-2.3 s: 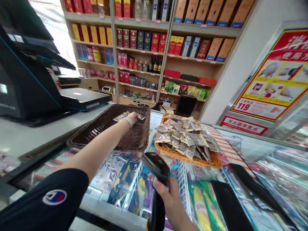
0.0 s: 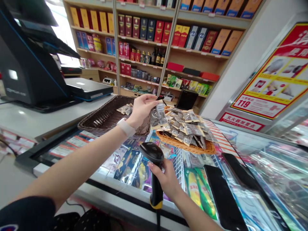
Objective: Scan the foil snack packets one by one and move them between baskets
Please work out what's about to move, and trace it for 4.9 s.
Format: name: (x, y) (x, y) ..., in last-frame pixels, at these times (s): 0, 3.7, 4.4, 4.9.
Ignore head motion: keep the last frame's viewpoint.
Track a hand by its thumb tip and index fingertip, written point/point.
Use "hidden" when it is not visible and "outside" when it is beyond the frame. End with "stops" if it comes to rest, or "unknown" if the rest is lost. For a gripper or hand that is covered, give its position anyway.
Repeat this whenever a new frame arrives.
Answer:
black barcode scanner: (154, 167) (156, 166) (165, 165) (166, 164)
foil snack packet: (123, 110) (128, 106) (146, 108) (148, 122)
left hand: (162, 102)/(158, 100) (132, 105)/(126, 104) (149, 117)/(143, 112) (151, 128)/(148, 126)
right hand: (149, 164)/(153, 170) (150, 166)/(151, 171) (159, 165)/(160, 172) (158, 165)/(162, 173)

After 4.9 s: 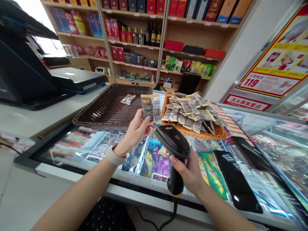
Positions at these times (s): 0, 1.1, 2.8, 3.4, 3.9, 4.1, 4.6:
black barcode scanner: (175, 154) (172, 148) (163, 163) (180, 146) (178, 151) stops
foil snack packet: (151, 109) (197, 97) hidden hidden hidden hidden hidden
foil snack packet: (128, 99) (128, 99) (127, 89) (153, 101) (154, 105) stops
left hand: (154, 117)/(150, 115) (198, 90)/(192, 97) (138, 90)/(135, 93) (155, 108)/(153, 111) (155, 113)/(153, 119) stops
right hand: (167, 157)/(172, 164) (166, 146)/(168, 153) (159, 167)/(153, 165) (174, 142)/(172, 147) (170, 154)/(173, 162) stops

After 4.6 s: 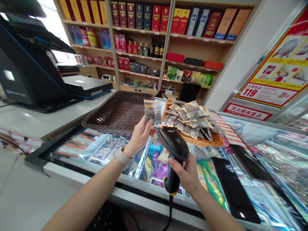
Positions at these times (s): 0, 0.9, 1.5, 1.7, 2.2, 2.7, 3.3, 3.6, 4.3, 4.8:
black barcode scanner: (175, 155) (174, 156) (175, 164) (176, 164) (175, 162) (175, 159) (178, 148) (175, 148) (178, 137) (161, 182)
foil snack packet: (154, 112) (155, 113) (152, 112) (152, 112) (152, 112) (153, 112) (194, 97) (197, 103) hidden hidden
left hand: (155, 120)/(154, 124) (155, 121)/(155, 123) (154, 120)/(154, 122) (154, 120)/(153, 123) (155, 120)/(153, 124) (155, 119)/(151, 121) (184, 95)/(183, 102) (186, 103)/(178, 102) (138, 135)/(139, 133) (112, 223)/outside
right hand: (166, 158)/(170, 165) (166, 159)/(171, 166) (167, 168)/(176, 178) (166, 169)/(175, 178) (166, 165)/(174, 174) (166, 162)/(170, 168) (177, 145)/(172, 147) (174, 142)/(168, 145) (176, 133)/(172, 136) (140, 185)/(156, 160)

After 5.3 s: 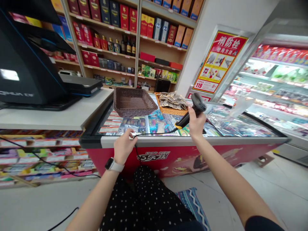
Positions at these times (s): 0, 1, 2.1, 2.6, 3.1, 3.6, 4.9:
black barcode scanner: (193, 110) (201, 116) (197, 115) (194, 119) (194, 122) (186, 126) (179, 129)
foil snack packet: hidden hidden hidden (172, 93) (178, 95) (161, 109) (164, 114)
left hand: (135, 137)/(134, 133) (127, 157)/(125, 154) (171, 97)/(171, 96) (178, 97)/(175, 94) (182, 97)/(178, 96) (167, 109)/(164, 108) (167, 110)/(166, 108)
right hand: (189, 107)/(188, 109) (198, 113)/(197, 115) (193, 115)/(193, 117) (189, 118)/(188, 119) (189, 122)/(189, 123) (182, 125)/(180, 126) (174, 128)/(175, 132)

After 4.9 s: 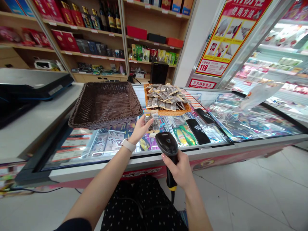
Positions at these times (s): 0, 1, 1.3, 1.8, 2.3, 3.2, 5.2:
black barcode scanner: (169, 154) (171, 155) (171, 155) (172, 156) (182, 151) (184, 155) (173, 159)
foil snack packet: (152, 121) (129, 107) (125, 110) (126, 112) stops
left hand: (154, 119)/(154, 113) (135, 107)/(132, 115) (130, 106)/(135, 106) (136, 107)/(139, 109) (154, 114)/(154, 112) (160, 111)/(161, 108) unknown
right hand: (162, 154)/(163, 158) (165, 156)/(165, 157) (164, 156)/(164, 157) (165, 156)/(165, 158) (176, 151)/(173, 150) (178, 156)/(175, 153) (166, 160)/(167, 164)

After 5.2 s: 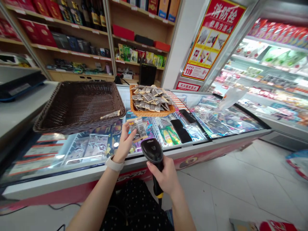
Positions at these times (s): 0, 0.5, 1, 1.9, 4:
black barcode scanner: (154, 160) (156, 152) (155, 156) (153, 164) (176, 173)
foil snack packet: hidden (136, 128) (138, 128) (138, 131) (113, 115)
right hand: (147, 162)/(149, 165) (151, 161)/(153, 158) unknown

